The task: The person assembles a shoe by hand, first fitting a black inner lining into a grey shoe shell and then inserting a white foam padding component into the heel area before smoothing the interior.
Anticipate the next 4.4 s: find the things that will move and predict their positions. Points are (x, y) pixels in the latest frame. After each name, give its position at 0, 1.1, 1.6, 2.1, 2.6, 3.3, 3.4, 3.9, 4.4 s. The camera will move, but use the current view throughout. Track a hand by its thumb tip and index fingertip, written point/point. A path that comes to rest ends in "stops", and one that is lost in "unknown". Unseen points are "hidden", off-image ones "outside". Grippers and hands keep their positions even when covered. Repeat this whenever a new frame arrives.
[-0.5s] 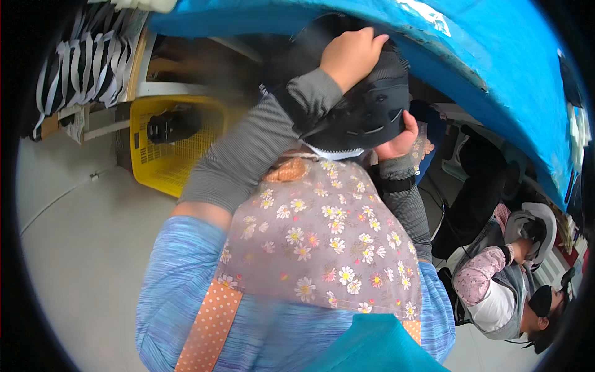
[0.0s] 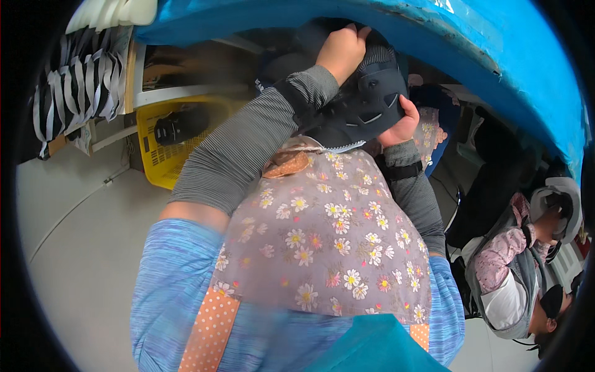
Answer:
black padded shell with mesh lining: (358, 90) (360, 90) (365, 81) stops
left hand: (369, 29)/(357, 38) (373, 31)/(364, 37) (381, 24)/(363, 32) (370, 24)/(360, 33) stops
right hand: (405, 98)/(383, 79) (405, 100)/(384, 81) (419, 94)/(396, 74) (410, 87)/(390, 74) (409, 86)/(389, 73) (409, 89)/(389, 76) (408, 89)/(389, 77) (407, 93)/(385, 78) (411, 89)/(390, 76)

